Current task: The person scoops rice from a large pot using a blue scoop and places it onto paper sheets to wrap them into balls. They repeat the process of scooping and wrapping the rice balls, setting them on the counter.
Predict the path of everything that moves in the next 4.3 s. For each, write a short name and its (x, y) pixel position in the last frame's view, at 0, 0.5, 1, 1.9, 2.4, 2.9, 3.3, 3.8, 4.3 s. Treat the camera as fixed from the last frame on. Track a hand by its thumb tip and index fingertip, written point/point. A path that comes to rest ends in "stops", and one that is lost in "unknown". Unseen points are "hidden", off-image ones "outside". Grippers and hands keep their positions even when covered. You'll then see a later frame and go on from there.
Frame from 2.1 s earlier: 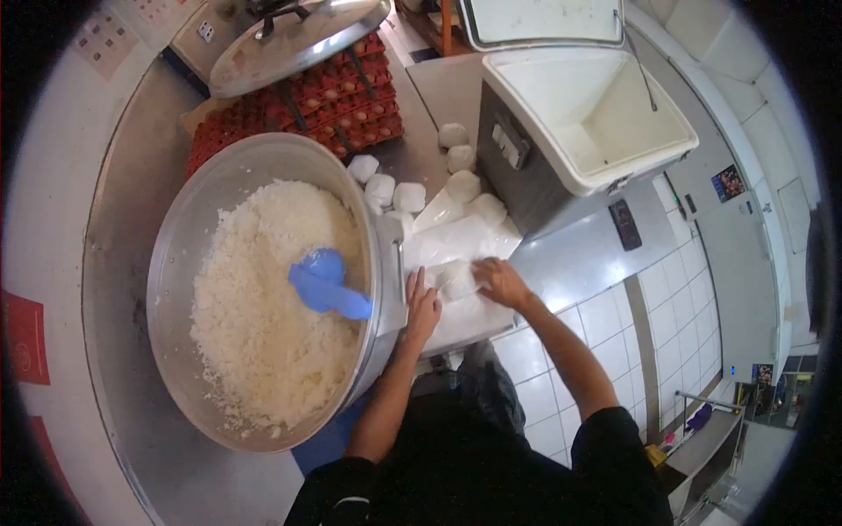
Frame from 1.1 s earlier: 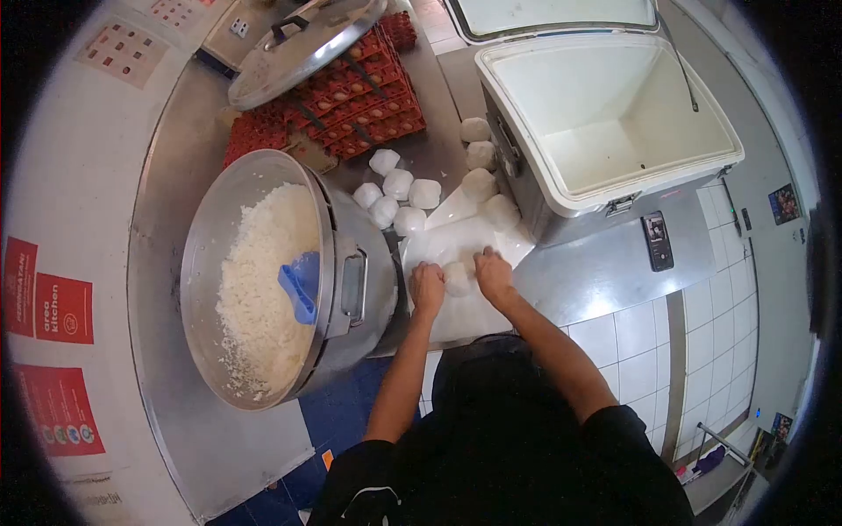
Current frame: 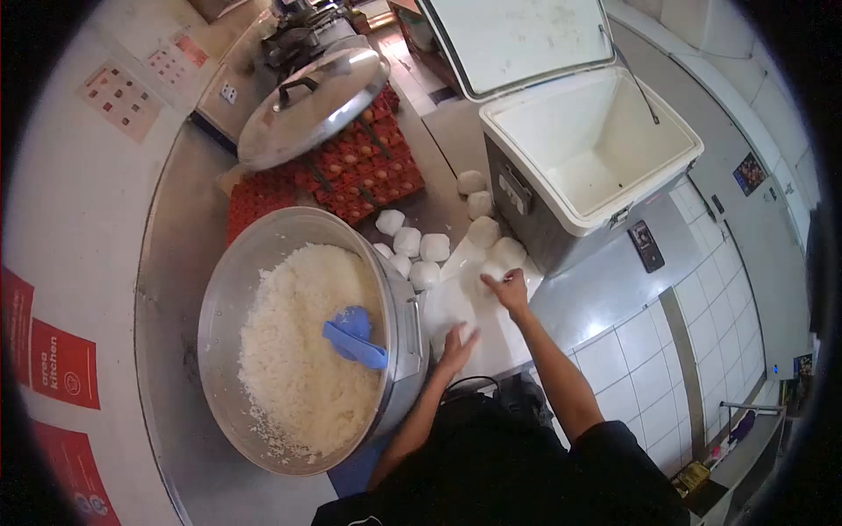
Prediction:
blue plastic scoop: (351, 337) (351, 337) (351, 337) (309, 341) (306, 380) (261, 377) (272, 401) (270, 378) (244, 362)
paper-wrapped rice ball: (493, 274) (480, 270) stops
left hand: (478, 328)/(463, 321) (477, 376)/(461, 354) (477, 389)/(457, 364) (462, 371)/(464, 363) (459, 368)/(460, 353) (465, 384)/(459, 362) stops
right hand: (485, 274)/(507, 273) (487, 268)/(500, 262) (327, 362)/(328, 335) (334, 340)/(336, 329) (319, 382)/(326, 370) (269, 373)/(285, 372) (284, 395)/(295, 386) (281, 361)/(294, 365) (252, 356)/(254, 359)

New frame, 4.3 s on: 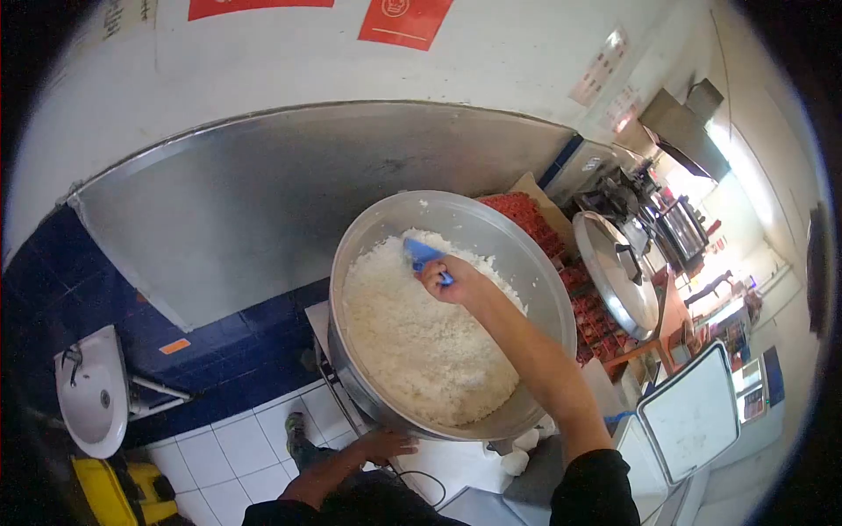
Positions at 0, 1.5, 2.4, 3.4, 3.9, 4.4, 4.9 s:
blue plastic scoop: (425, 256) (499, 307) (566, 410) (444, 455) (444, 454) (448, 453) (534, 465)
white rice ball: hidden (500, 295) (560, 375) hidden hidden hidden (435, 441)
right hand: (426, 261)/(423, 263) (509, 322)/(490, 326) (576, 430)/(550, 425) (431, 470)/(437, 472) (439, 473)/(445, 474) (445, 465)/(449, 472) (532, 493)/(522, 496)

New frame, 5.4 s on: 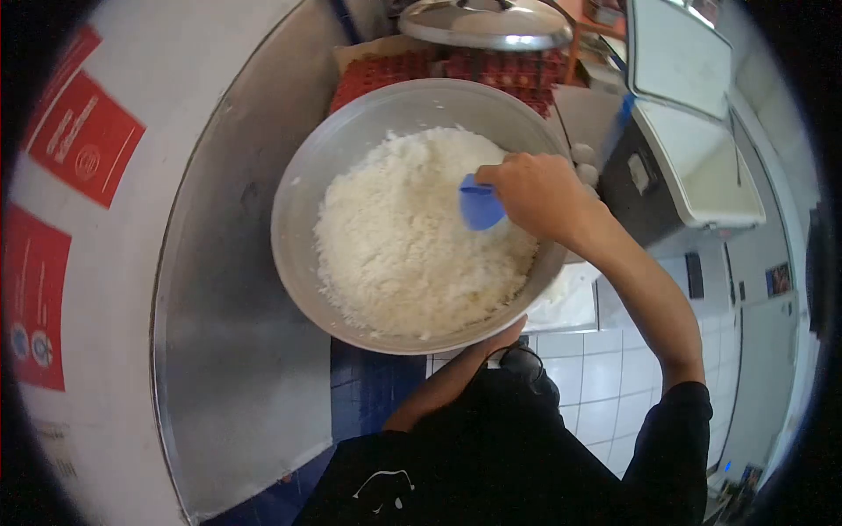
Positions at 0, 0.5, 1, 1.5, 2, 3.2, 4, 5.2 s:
white paper sheet: (563, 297) (563, 297) (557, 273) (554, 272) (569, 261) (561, 266) (557, 264) (564, 273)
left hand: (516, 321)/(516, 316) (512, 313)/(509, 314) (534, 286)/(528, 283) (531, 278)/(524, 275) (550, 298)/(545, 276) (584, 325)/(593, 292) (589, 311)/(579, 275) (573, 310)/(555, 278)
right hand: (502, 191)/(487, 178) (554, 137)/(550, 117) (578, 291)/(577, 285) (573, 269)/(573, 270) (591, 258)/(595, 243) (586, 267)/(598, 285) (575, 258)/(583, 253) (548, 240)/(545, 234)

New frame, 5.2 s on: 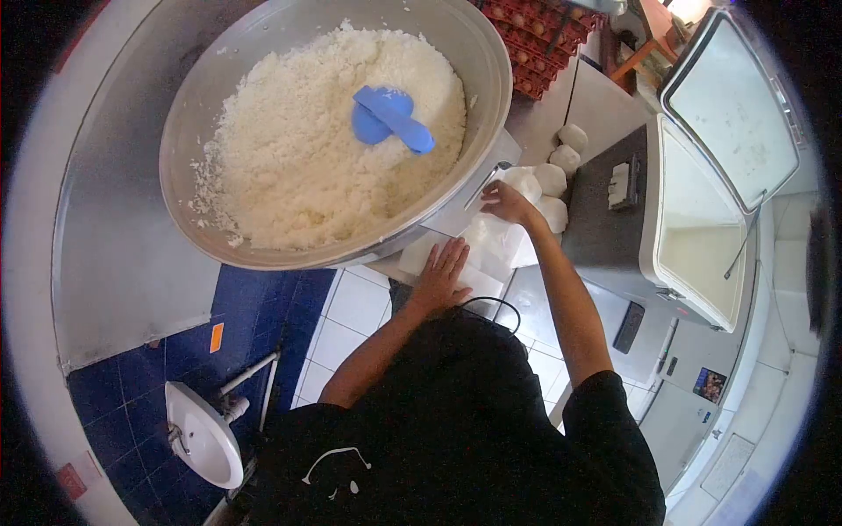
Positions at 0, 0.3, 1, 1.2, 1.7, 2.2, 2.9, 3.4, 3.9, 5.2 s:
blue plastic scoop: (388, 117) (388, 117) (388, 117) (388, 117) (388, 117) (388, 117) (388, 117) (388, 117) (388, 117) (363, 101)
white rice ball: hidden hidden (463, 233) (464, 235) (470, 235) (468, 235) (469, 233) (478, 230) (461, 178) hidden
white paper sheet: (482, 243) (469, 249) (466, 234) (466, 236) (470, 235) (469, 234) hidden hidden hidden hidden
left hand: (472, 287)/(466, 243) (473, 286)/(466, 243) (452, 253)/(458, 223) (445, 250)/(448, 223) (440, 243)/(447, 231) (446, 233)/(446, 227) (475, 215)/(457, 218) (477, 206)/(466, 205) (421, 289)/(425, 259) (393, 283)/(404, 252)
right hand: (483, 200)/(483, 193) (470, 227)/(471, 210) (457, 269)/(475, 232) (472, 270)/(491, 239) (495, 251)/(495, 239) (499, 224)/(501, 222) (463, 244)/(486, 219) (474, 242)/(487, 218) (459, 179)/(477, 174) (369, 105)/(393, 89)

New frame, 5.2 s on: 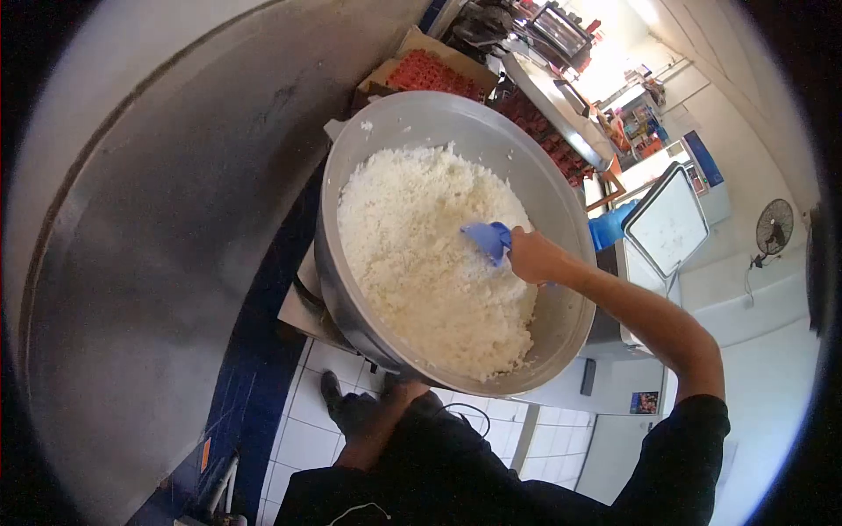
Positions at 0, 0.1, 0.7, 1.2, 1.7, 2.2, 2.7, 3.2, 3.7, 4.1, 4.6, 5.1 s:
blue plastic scoop: (491, 241) (483, 249) (437, 303) (414, 234) (438, 294) (597, 260) (547, 353) (488, 340) (486, 336) (491, 342) (493, 342) (536, 342)
white rice ball: hidden hidden hidden hidden (412, 291) (585, 230) (546, 340) hidden hidden hidden hidden (479, 339)
right hand: (508, 250)/(521, 239) (501, 260)/(512, 246) (461, 309)/(469, 295) (430, 241)/(439, 243) (454, 300)/(461, 315) (612, 270)/(599, 281) (560, 364)/(546, 366) (494, 357)/(502, 351) (491, 353)/(500, 347) (498, 360)/(502, 357) (503, 354)/(508, 357) (541, 355)/(543, 357)

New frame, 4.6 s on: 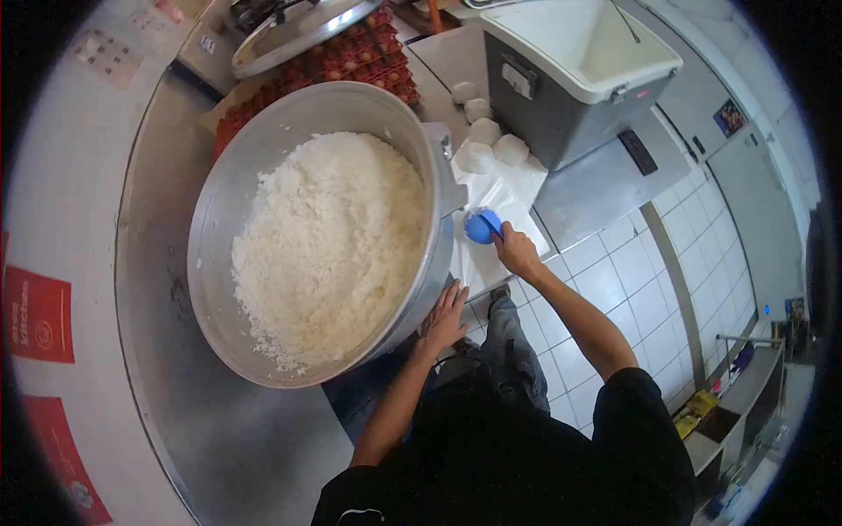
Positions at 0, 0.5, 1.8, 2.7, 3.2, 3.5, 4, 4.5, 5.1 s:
blue plastic scoop: (484, 226) (513, 192) (346, 251) stops
white paper sheet: (495, 238) (495, 238) (495, 238) (484, 225) (498, 208) (494, 225) (499, 234) stops
left hand: (463, 322)/(465, 283) (467, 318)/(463, 286) (475, 276)/(471, 267) (460, 236)/(456, 239) (506, 235)/(485, 209) (505, 275)/(499, 250) (488, 257)/(479, 240) (492, 270)/(486, 252) (481, 264)/(477, 257)
right hand: (494, 233)/(505, 228) (517, 206)/(528, 202) (518, 230)/(509, 208) (498, 207)/(502, 203) (567, 185)/(567, 185) (542, 222)/(545, 215) (528, 225)/(528, 217) (549, 247)/(548, 241) (532, 232)/(533, 222)

